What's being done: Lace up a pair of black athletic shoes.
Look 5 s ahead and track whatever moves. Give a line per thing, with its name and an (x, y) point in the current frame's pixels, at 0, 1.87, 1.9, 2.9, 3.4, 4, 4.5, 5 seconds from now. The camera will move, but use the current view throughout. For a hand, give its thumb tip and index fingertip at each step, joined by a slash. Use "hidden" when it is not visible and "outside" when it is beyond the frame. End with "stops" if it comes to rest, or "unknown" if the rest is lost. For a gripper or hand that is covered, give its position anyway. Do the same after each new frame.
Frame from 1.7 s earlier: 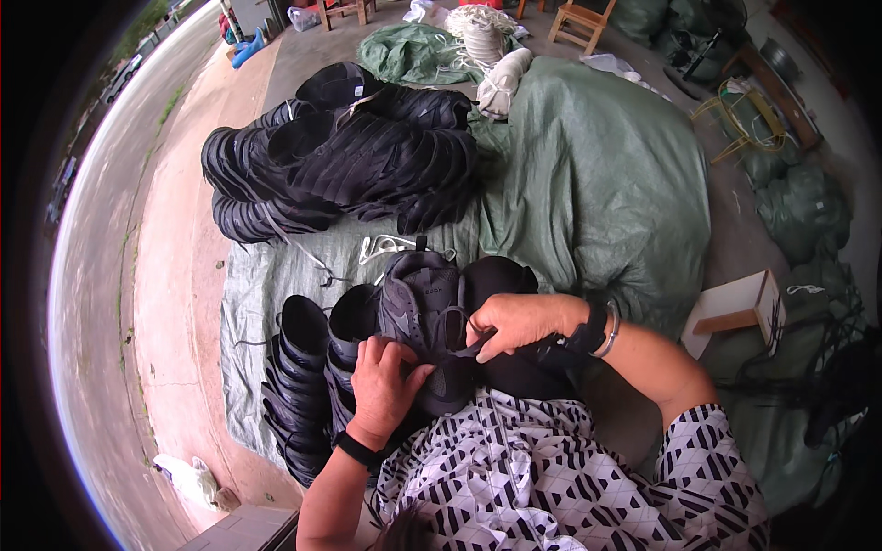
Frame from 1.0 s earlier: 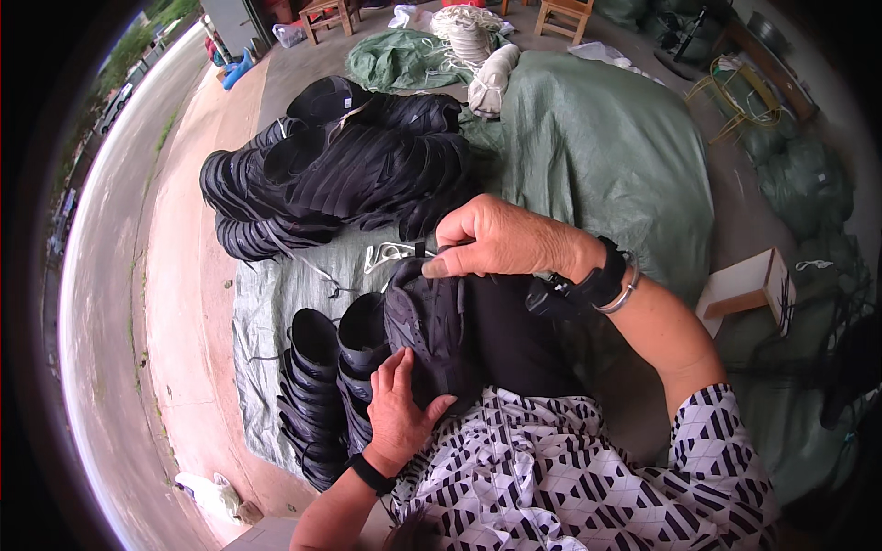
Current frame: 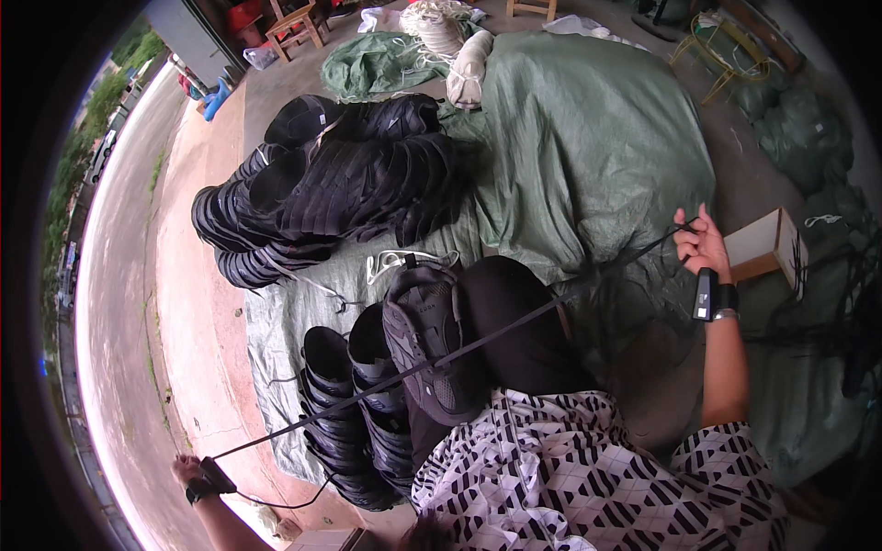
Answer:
left hand: (184, 452)/(184, 456) (420, 371)/(427, 388) (420, 371)/(426, 388) (420, 360)/(411, 357) (418, 360)/(412, 352) (438, 316)/(435, 308) (445, 334)/(444, 327) (456, 334)/(455, 330)
right hand: (701, 203)/(703, 225) (476, 344)/(484, 343) (476, 343)/(483, 343) (474, 341)/(469, 337) (481, 349)/(466, 339) (484, 340)/(472, 333) stops

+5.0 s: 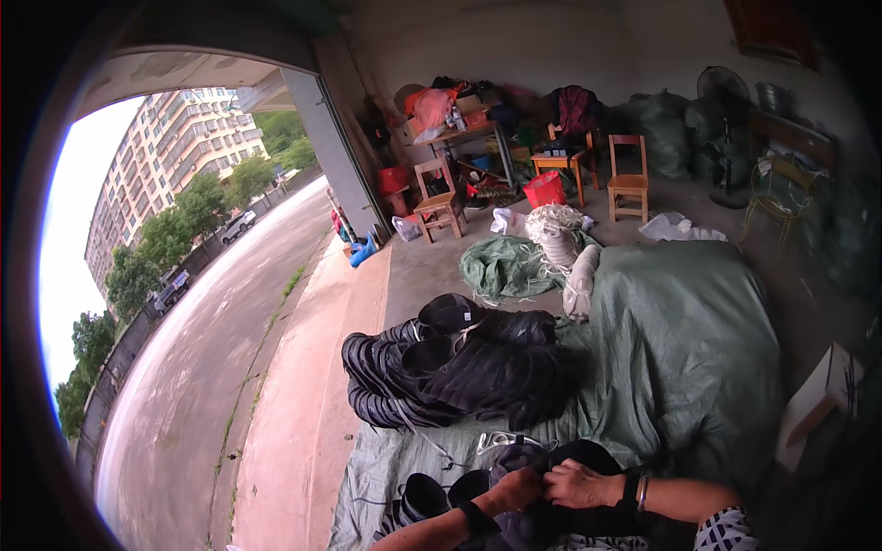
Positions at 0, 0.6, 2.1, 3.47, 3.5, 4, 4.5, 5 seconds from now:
black athletic shoe upper: (526, 501) (533, 481) (530, 486) stops
left hand: (539, 494)/(538, 492) (536, 504)/(530, 502) (514, 507)/(515, 496) (501, 494)/(501, 487) (501, 494)/(502, 487) (516, 500)/(509, 497) (500, 508)/(492, 511) (479, 476)/(480, 475)
right hand: (555, 503)/(551, 497) (555, 503)/(561, 499) (571, 482)/(571, 487) (558, 480)/(561, 478) (560, 476)/(561, 475) (593, 453)/(594, 453) (573, 488)/(570, 493) (565, 491)/(567, 486)

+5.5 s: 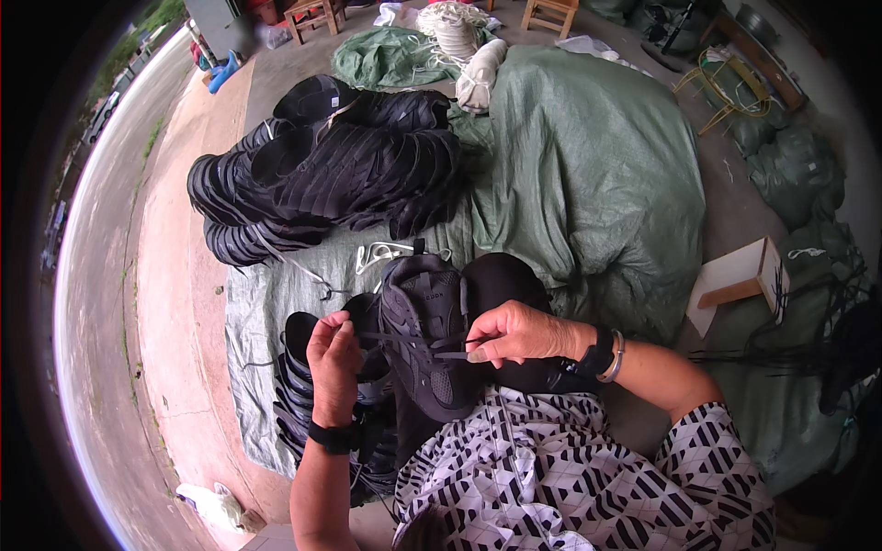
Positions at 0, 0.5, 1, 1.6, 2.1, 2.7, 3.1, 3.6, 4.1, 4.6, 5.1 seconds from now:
black shoelace: (436, 347) (424, 342) (434, 350) (436, 352) (437, 352) (438, 353) (441, 349) (435, 352) (431, 355) (412, 315) (454, 273)
left hand: (344, 323)/(346, 317) (281, 328)/(282, 319) (334, 360)/(330, 338) (394, 361)/(394, 366) (402, 359)/(400, 366) (401, 353)/(401, 361) (403, 341)/(394, 339) (398, 353)/(402, 337) (413, 351)/(405, 347) (403, 295)/(407, 308) (423, 287)/(439, 299)
right hand: (475, 360)/(476, 357) (488, 349)/(489, 344) (541, 284)/(533, 286) (466, 331)/(474, 328) (464, 336)/(478, 333) (470, 339)/(471, 336) (472, 332)/(474, 330) (463, 336)/(464, 330) (452, 335)/(452, 331) (403, 324)/(411, 336) (496, 207)/(482, 240)

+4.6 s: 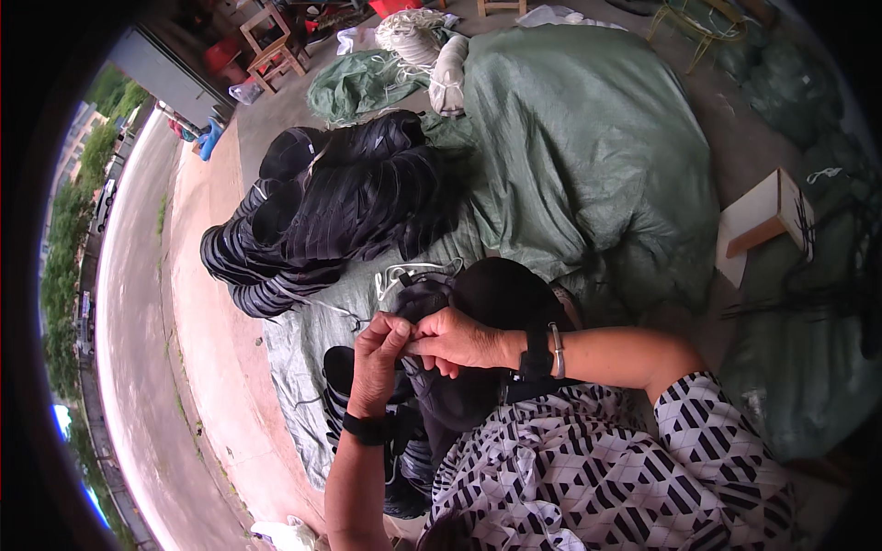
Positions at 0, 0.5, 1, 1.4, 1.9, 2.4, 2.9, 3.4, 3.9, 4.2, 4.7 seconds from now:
black athletic shoe upper: (445, 361) (440, 355) (440, 355) (434, 347) (438, 352) stops
black shoelace: (415, 339) (417, 307) (477, 327) (453, 345) (454, 334) (476, 325) (450, 355) (462, 342) (450, 350) (437, 361) (415, 361)
left hand: (402, 324)/(409, 333) (403, 320)/(424, 325) (291, 388)/(298, 379) (458, 391)/(445, 378) (432, 368)/(424, 368) (422, 364)/(408, 357) (413, 368)/(406, 368) (408, 367)/(397, 368) (365, 353)/(374, 350) (361, 354)/(369, 353) (228, 397)/(236, 406)
right hand: (408, 349)/(419, 357) (416, 250)/(417, 280) (647, 162)/(642, 168) (465, 311)/(479, 306) (456, 306)/(461, 305) (564, 227)/(565, 227) (483, 373)/(490, 381) (510, 304)/(518, 290) (494, 313)/(490, 305) (469, 353)/(472, 347) (475, 357)/(475, 353)

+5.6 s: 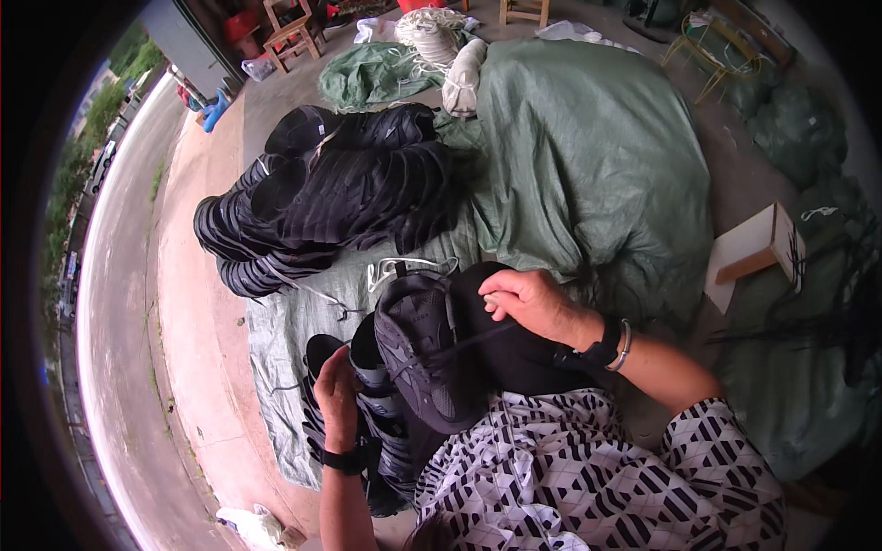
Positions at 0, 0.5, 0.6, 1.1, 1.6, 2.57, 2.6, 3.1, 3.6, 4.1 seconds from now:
black shoelace: (448, 350) (443, 355) (443, 354) (442, 352) (442, 353) (446, 340) (444, 340) (446, 333) (448, 325) (450, 317)
left hand: (344, 366)/(347, 350) (405, 365)/(410, 375) (402, 363)/(409, 374) (396, 361)/(406, 374) (403, 359)/(410, 371) (417, 349)/(418, 327) (418, 347)/(424, 322) (438, 342)/(431, 334) (440, 335)/(439, 332) (405, 338)/(402, 334)
right hand: (489, 296)/(486, 297) (464, 335)/(471, 333) (464, 336)/(470, 333) (458, 331)/(468, 332) (467, 339)/(471, 340) (469, 326)/(471, 325) (469, 324)/(472, 324) (472, 332)/(473, 326) (474, 334)/(477, 328) (473, 195)/(462, 214)

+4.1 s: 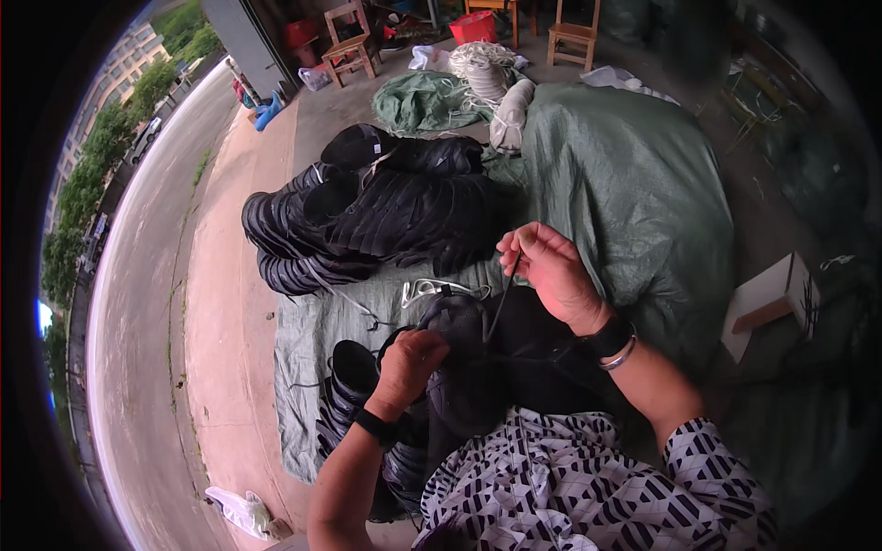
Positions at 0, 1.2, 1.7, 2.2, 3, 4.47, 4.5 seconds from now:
black shoelace: (489, 335) (495, 355) (493, 352) (495, 350) (493, 352) (460, 354) (460, 354)
left hand: (441, 351)/(439, 347) (448, 358)/(448, 357) (438, 360)/(442, 359) (455, 350)/(460, 335) (475, 356)/(474, 348) (444, 352)/(443, 352) (445, 352)/(443, 353)
right hand: (526, 228)/(514, 243) (511, 318)/(503, 323) (509, 319)/(503, 325) (509, 317)/(501, 323) (484, 321)/(482, 322) (475, 349)/(478, 344) (476, 350)/(479, 345)

